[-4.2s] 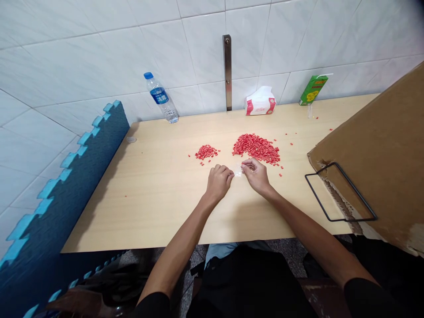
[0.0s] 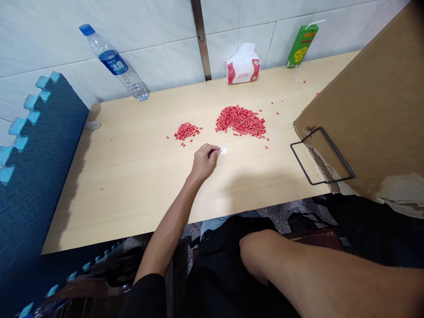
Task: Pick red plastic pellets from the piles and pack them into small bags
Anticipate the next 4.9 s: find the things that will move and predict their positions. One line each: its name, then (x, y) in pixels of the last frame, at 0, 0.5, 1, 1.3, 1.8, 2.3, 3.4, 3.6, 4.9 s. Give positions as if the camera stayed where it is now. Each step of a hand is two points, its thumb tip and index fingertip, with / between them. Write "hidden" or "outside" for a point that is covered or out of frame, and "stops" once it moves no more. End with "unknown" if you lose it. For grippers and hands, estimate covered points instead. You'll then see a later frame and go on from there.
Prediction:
small clear plastic bag: (223, 149) (223, 149) (221, 151) (219, 152) (211, 154) (213, 152) stops
left hand: (217, 151)/(220, 151) (216, 151)/(219, 150) (211, 149)/(213, 148) (210, 148)/(211, 147) (207, 145)/(207, 146) (210, 146)/(210, 147) (211, 147)/(212, 145) (210, 148)/(212, 145) (212, 149)/(214, 149)

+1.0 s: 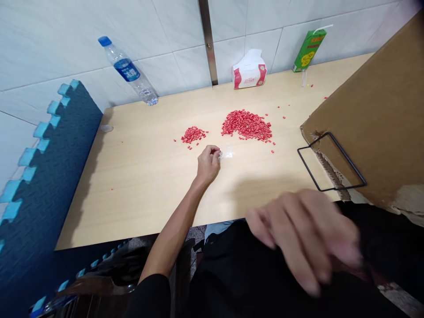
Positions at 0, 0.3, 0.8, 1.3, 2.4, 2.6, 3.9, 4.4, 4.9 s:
small clear plastic bag: (227, 154) (225, 155) (216, 157) (219, 155) stops
right hand: (292, 204)/(273, 211) (242, 152)/(241, 156) (221, 143)/(222, 146) (219, 147)/(219, 152) stops

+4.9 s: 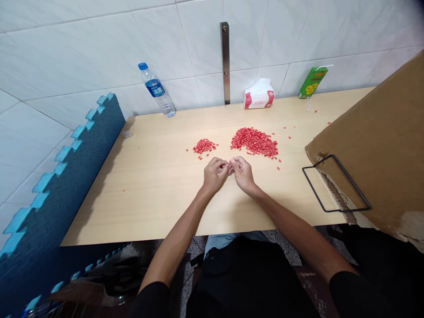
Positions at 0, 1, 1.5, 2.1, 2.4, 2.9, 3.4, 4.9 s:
left hand: (228, 165)/(230, 166) (230, 166)/(228, 166) (229, 167)/(228, 166) (213, 156)/(212, 152) (219, 162)/(218, 160) (226, 168)/(228, 169) (225, 168)/(226, 164) (225, 164)/(224, 161)
right hand: (232, 160)/(230, 164) (231, 161)/(229, 166) (230, 162)/(229, 166) (246, 152)/(245, 155) (250, 155)/(251, 151) (249, 152)/(247, 154) (246, 153)/(243, 154) (244, 154)/(242, 155)

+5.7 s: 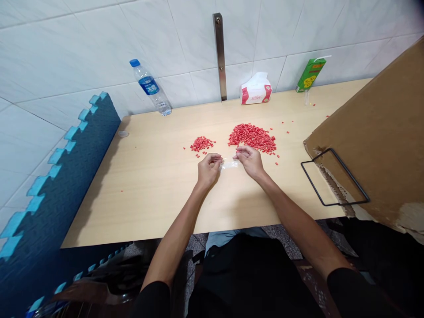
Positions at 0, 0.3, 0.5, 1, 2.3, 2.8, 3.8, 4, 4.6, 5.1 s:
right hand: (236, 153)/(236, 150) (234, 153)/(235, 152) (234, 154)/(234, 153) (234, 154)/(234, 154) (232, 156)/(232, 156) (225, 162)/(226, 161) (223, 166)/(227, 165) stops

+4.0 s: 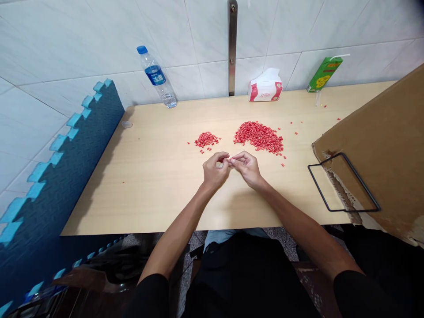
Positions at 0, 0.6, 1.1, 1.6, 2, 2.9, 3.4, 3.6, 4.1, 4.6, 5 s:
left hand: (225, 160)/(228, 156) (225, 160)/(228, 156) (225, 160)/(228, 156) (226, 160)/(229, 156) (226, 160)/(229, 157) (225, 157)/(227, 152) (228, 165)/(229, 166) (227, 162)/(230, 163) (225, 161)/(227, 156) (224, 159)/(230, 157) (228, 160)/(228, 160)
right hand: (231, 161)/(233, 160) (232, 160)/(232, 163) (231, 162)/(232, 163) (231, 162)/(232, 163) (231, 161)/(232, 163) (238, 153)/(238, 157) (243, 149)/(245, 154) (242, 150)/(243, 155) (240, 152)/(241, 156) (237, 161)/(238, 159) (237, 160)/(236, 157)

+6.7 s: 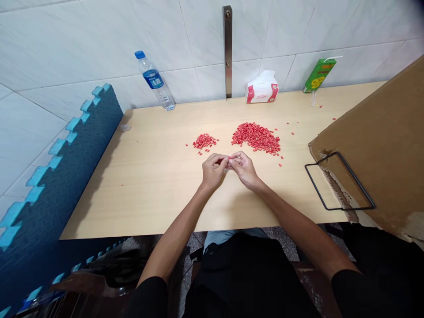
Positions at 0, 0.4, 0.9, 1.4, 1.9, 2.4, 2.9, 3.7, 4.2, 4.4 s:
left hand: (228, 159)/(229, 159) (229, 160)/(230, 155) (228, 160)/(230, 157) (229, 161)/(231, 157) (229, 161)/(231, 158) (230, 159)/(231, 159) (206, 141)/(207, 141) (216, 150)/(216, 146) (245, 150)/(240, 123) (247, 148)/(243, 123)
right hand: (230, 160)/(232, 159) (231, 159)/(233, 159) (230, 160)/(232, 160) (230, 160)/(232, 160) (231, 160)/(232, 160) (229, 161)/(230, 159) (252, 148)/(253, 146) (255, 140)/(263, 131) (252, 152)/(265, 132) (251, 148)/(260, 129)

